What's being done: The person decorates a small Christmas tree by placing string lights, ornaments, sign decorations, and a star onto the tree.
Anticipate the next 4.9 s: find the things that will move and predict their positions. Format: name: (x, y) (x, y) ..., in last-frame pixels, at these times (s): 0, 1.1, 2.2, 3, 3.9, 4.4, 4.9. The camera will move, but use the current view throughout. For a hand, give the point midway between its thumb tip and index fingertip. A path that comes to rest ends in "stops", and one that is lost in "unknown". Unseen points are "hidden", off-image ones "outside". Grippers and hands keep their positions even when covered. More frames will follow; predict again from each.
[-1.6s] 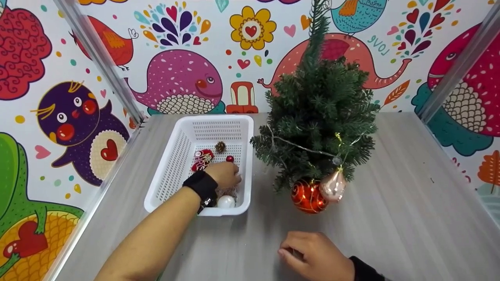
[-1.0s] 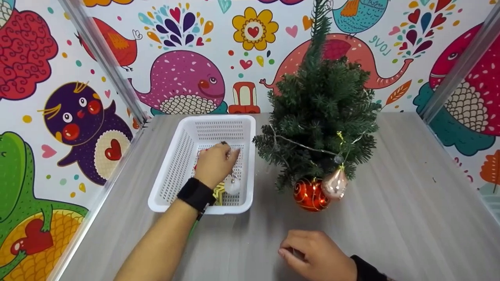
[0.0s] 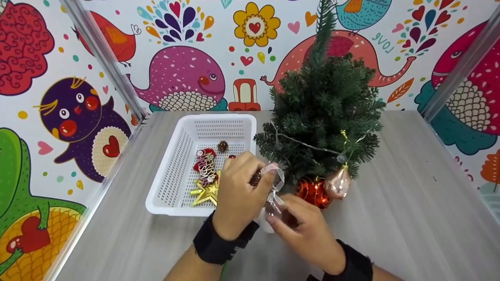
white ball ornament: (268, 226) (280, 238) (278, 240) (288, 231) (286, 220) (293, 165) (298, 159)
pink glitter star ornament: (271, 198) hidden (216, 181) stops
left hand: (270, 175) (235, 176) (231, 181) (263, 163) unknown
right hand: (267, 217) (272, 221) (269, 223) (283, 214) (291, 198) (303, 142) (307, 127)

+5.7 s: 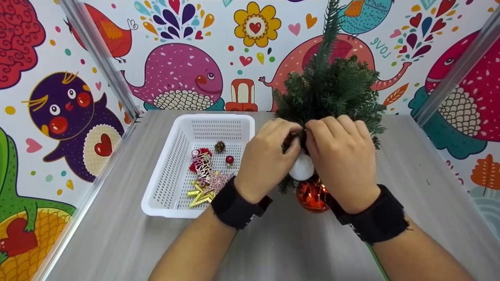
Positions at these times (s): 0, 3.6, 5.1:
white ball ornament: (302, 167) (292, 110) (292, 110)
left hand: (298, 135) (296, 183) (291, 182)
right hand: (311, 129) (311, 187) (311, 184)

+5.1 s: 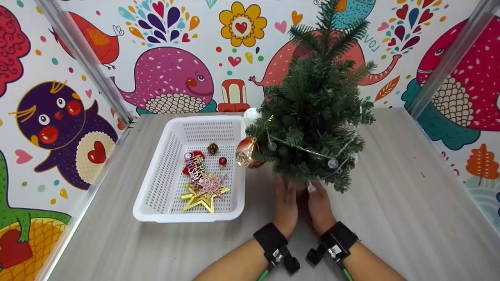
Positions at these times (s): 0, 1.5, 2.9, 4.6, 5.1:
pink glitter star ornament: (211, 184) (211, 184) (214, 191) (218, 167) (230, 173)
left hand: (284, 181) (297, 197) (223, 187) (220, 177) (236, 185)
right hand: (304, 182) (319, 177) (318, 185) (321, 182) (290, 234)

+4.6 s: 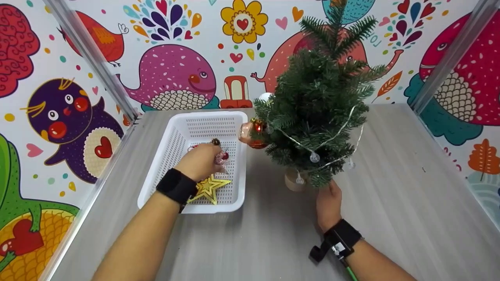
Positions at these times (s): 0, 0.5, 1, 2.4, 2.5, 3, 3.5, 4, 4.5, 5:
pink glitter star ornament: (220, 161) (230, 166) (282, 200) (323, 223) (324, 221) (319, 195) (323, 197) (324, 199) (322, 203) (315, 201)
left hand: (221, 171) (236, 177) (283, 206) (321, 213) (320, 207) (310, 181) (315, 174) (315, 179) (311, 184) (279, 169)
right hand: (321, 176) (287, 225) (295, 204) (325, 214) (328, 210) (328, 183) (333, 177) (332, 186) (328, 185) (269, 242)

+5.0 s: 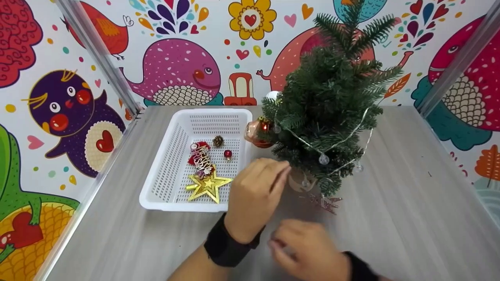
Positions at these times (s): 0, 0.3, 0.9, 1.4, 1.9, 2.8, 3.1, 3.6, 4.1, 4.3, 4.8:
small red ball ornament: (228, 154) (228, 154) (228, 154) hidden hidden (219, 137) (260, 177) (285, 200) (297, 220) (302, 229) (293, 198)
left hand: (287, 170) (245, 144) (226, 124) (234, 157) (231, 159) (236, 132) (284, 169) (308, 194) (311, 220) (311, 219) (298, 188)
right hand: (273, 243) (263, 241) (267, 230) (267, 230) (268, 230) (266, 230) (271, 233) (300, 216) (315, 218) (310, 216) (303, 188)

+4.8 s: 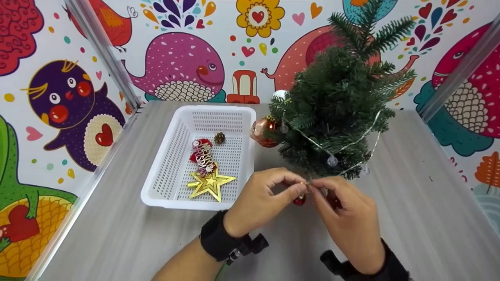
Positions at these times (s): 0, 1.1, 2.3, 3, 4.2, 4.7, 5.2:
small red ball ornament: (299, 199) (296, 180) stops
pine cone ornament: (220, 138) (220, 138) hidden hidden (229, 102) (318, 214) (331, 223)
left hand: (306, 190) (296, 156) (243, 109) (227, 128) (237, 104) (326, 214) (343, 226)
right hand: (311, 190) (308, 162) (269, 235) (269, 232) (266, 236) (333, 219) (342, 203)

